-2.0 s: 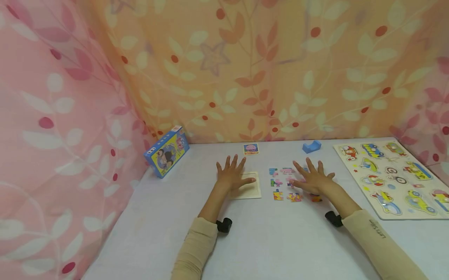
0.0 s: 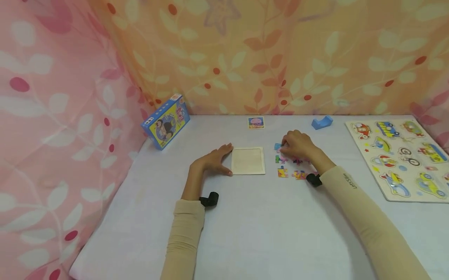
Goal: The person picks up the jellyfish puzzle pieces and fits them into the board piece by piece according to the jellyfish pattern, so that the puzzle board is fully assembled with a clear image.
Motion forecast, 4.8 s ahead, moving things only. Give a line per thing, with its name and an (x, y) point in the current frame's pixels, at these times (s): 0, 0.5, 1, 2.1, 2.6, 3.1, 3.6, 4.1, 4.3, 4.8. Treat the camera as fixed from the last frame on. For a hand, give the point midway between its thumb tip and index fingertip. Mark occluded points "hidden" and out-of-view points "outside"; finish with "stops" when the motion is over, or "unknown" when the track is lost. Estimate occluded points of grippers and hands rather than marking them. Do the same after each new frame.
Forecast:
light blue corner puzzle piece with pink tab: (279, 146) (246, 152) (238, 153) stops
pink jellyfish-head puzzle piece: (294, 147) (294, 147) (294, 147) (294, 147) (294, 147) (293, 147) (293, 146) (267, 148) (257, 151) (246, 153)
right hand: (281, 148) (251, 152) (240, 153) (287, 142) (299, 147) (297, 148) (297, 147) (271, 149) (261, 151) (251, 152)

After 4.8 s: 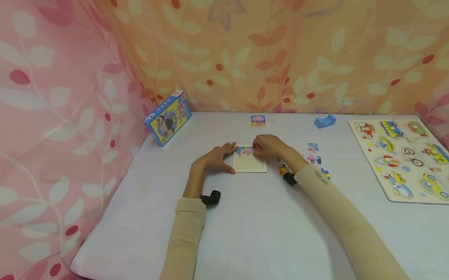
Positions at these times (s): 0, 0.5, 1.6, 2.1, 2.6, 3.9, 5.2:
blue and pink corner puzzle piece: (313, 147) (313, 147) (313, 147) (313, 147) (313, 147) (313, 146) (264, 147)
right hand: (253, 150) (249, 149) (248, 150) (290, 137) (317, 145) (316, 148) (268, 148)

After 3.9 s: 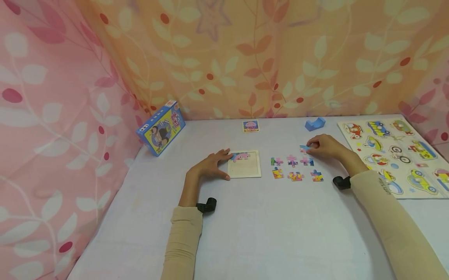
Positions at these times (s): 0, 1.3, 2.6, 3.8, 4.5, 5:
blue and pink corner puzzle piece: (305, 149) (258, 152) (252, 154) stops
right hand: (308, 150) (261, 153) (249, 157) (278, 157) (279, 162) (279, 163)

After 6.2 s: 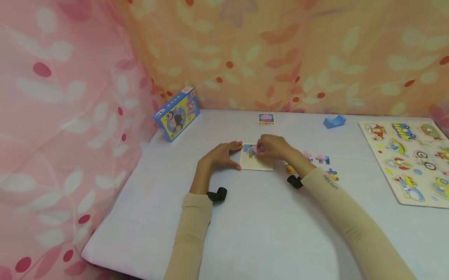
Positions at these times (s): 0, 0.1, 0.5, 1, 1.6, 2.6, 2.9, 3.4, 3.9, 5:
right hand: (257, 154) (255, 154) (249, 156) (247, 155) (247, 155) (251, 157) (251, 157) (250, 155) (246, 155) (296, 149)

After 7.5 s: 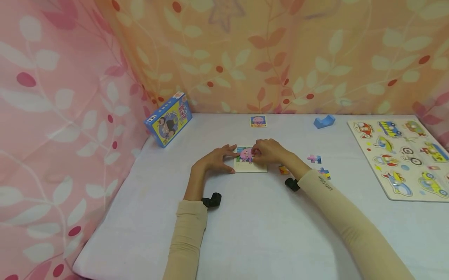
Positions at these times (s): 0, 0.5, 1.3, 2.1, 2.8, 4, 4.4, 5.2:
pink and dark blue puzzle piece: (315, 159) (315, 159) (315, 159) (315, 159) (315, 159) (259, 157) stops
right hand: (252, 157) (247, 160) (290, 150) (320, 161) (321, 160) (263, 157) (259, 157) (258, 159)

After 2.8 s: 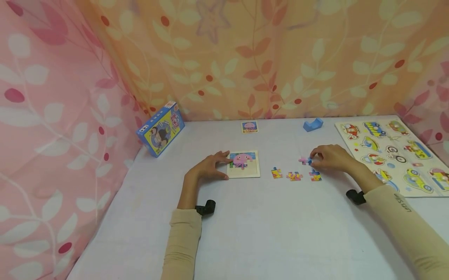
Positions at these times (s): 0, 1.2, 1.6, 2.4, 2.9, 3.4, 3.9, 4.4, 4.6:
pink and dark blue puzzle piece: (306, 161) (252, 162) stops
right hand: (311, 162) (256, 162) (252, 162) (251, 164) (265, 160) (280, 173) stops

